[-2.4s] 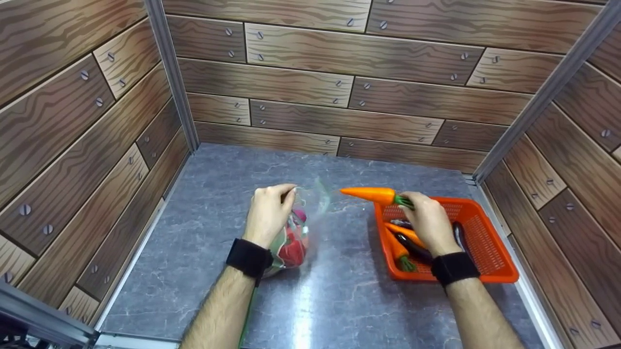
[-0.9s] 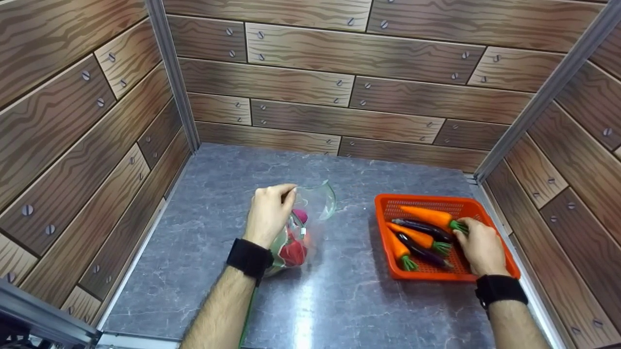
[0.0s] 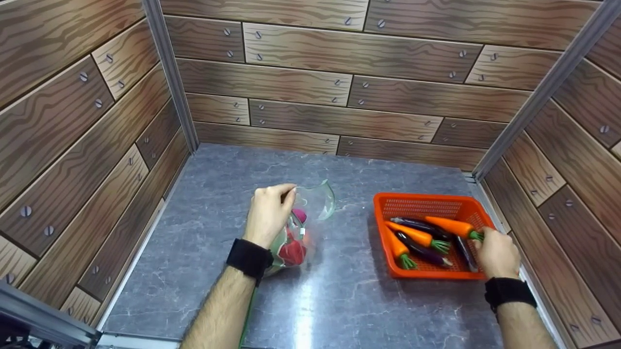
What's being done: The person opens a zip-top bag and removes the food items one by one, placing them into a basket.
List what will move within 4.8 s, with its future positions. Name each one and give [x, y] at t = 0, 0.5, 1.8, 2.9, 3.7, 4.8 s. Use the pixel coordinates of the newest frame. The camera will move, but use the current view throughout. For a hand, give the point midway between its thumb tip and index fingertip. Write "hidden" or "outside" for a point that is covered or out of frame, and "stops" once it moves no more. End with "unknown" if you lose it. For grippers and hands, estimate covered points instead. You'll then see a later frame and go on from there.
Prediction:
clear zip-top bag with green trim: [301, 229] [300, 229] [300, 229] [307, 237] [309, 245] [302, 252]
orange carrot with green top: [455, 228] [462, 233] [451, 238] [455, 243] stops
red bell pepper: [292, 252] [292, 252] [293, 253] [288, 260] [288, 264] [288, 273]
magenta-purple vegetable: [299, 216] [299, 216] [298, 216] [308, 226] [315, 236] [317, 234]
left hand: [306, 192] [305, 192] [304, 193] [318, 199] [333, 208] [323, 210]
right hand: [482, 239] [484, 246] [464, 250] [390, 220] [339, 235] [319, 250]

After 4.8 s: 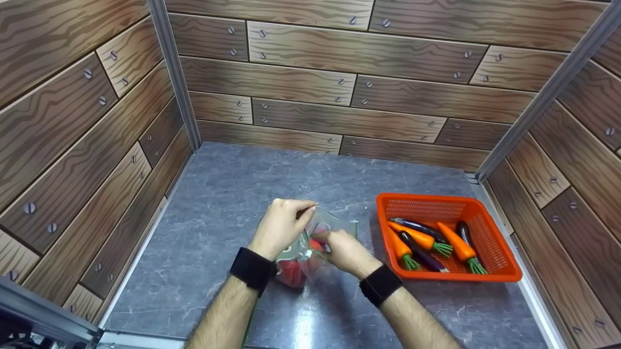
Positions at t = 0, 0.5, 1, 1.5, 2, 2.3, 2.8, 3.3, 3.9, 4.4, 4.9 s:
red-yellow apple: [313, 260] hidden hidden hidden hidden hidden [318, 243] [324, 229] [337, 215] [358, 208] [380, 204]
red bell pepper: [291, 272] [295, 275] [295, 277] [295, 278] [296, 279] [295, 277] [297, 275] [309, 260] stops
left hand: [327, 210] [323, 214] [323, 220] [322, 221] [323, 222] [323, 221] [322, 216] stops
right hand: [321, 250] [330, 255] [322, 249] [324, 251] [325, 250] [323, 244] [328, 242] [335, 233] [349, 220] [369, 211] [389, 208]

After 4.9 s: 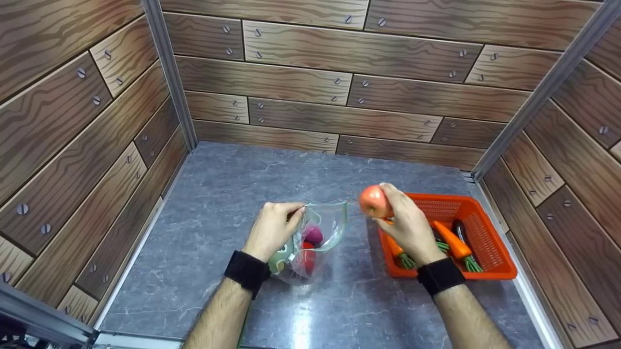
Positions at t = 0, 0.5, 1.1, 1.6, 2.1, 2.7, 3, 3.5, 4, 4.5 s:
red-yellow apple: [376, 203] [398, 204] [428, 213] [446, 227] [449, 245] [447, 259] stops
right hand: [385, 207] [405, 208] [436, 216] [452, 229] [455, 247] [460, 252] [453, 243] [429, 223] [404, 213] [379, 217]

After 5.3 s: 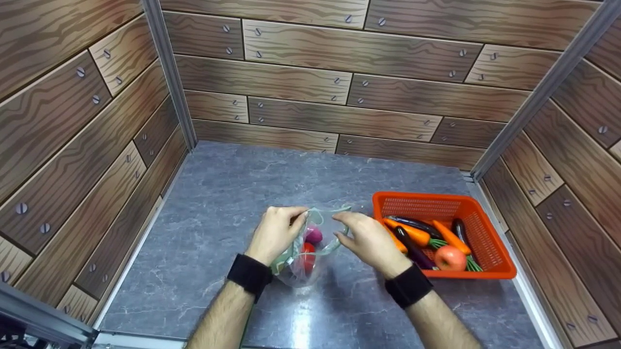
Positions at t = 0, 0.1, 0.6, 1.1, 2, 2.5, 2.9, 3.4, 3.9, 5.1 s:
red bell pepper: [307, 258] [306, 258] [308, 256] [310, 250] [309, 252] [310, 246] [314, 239] [321, 230] [329, 225] [367, 209]
right hand: [342, 229] [339, 231] [325, 245] [319, 256] [316, 252] [319, 247] [326, 245] [335, 234] [341, 229] [378, 214]

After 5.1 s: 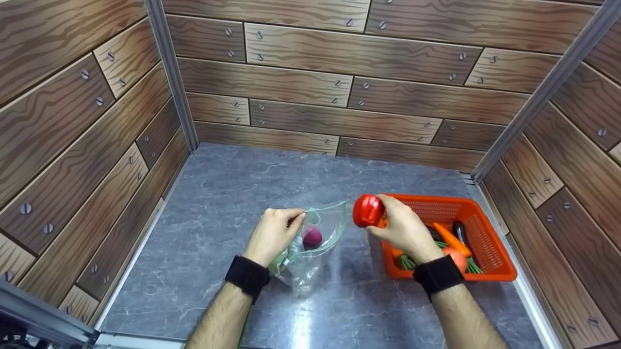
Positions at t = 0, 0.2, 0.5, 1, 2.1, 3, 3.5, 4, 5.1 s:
red bell pepper: [368, 210] [377, 211] [389, 212] [403, 218] [424, 235] [427, 243] stops
right hand: [379, 215] [386, 215] [396, 218] [409, 223] [433, 240] [421, 218] [401, 211] [382, 211] [334, 231]

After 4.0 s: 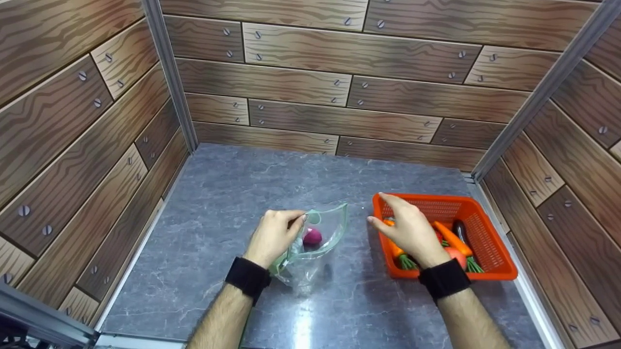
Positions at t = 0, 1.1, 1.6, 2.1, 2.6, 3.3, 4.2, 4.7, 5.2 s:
clear zip-top bag with green trim: [308, 247] [307, 250] [306, 251] [303, 253] stops
right hand: [381, 210] [334, 231] [321, 239] [321, 245] [322, 245] unknown

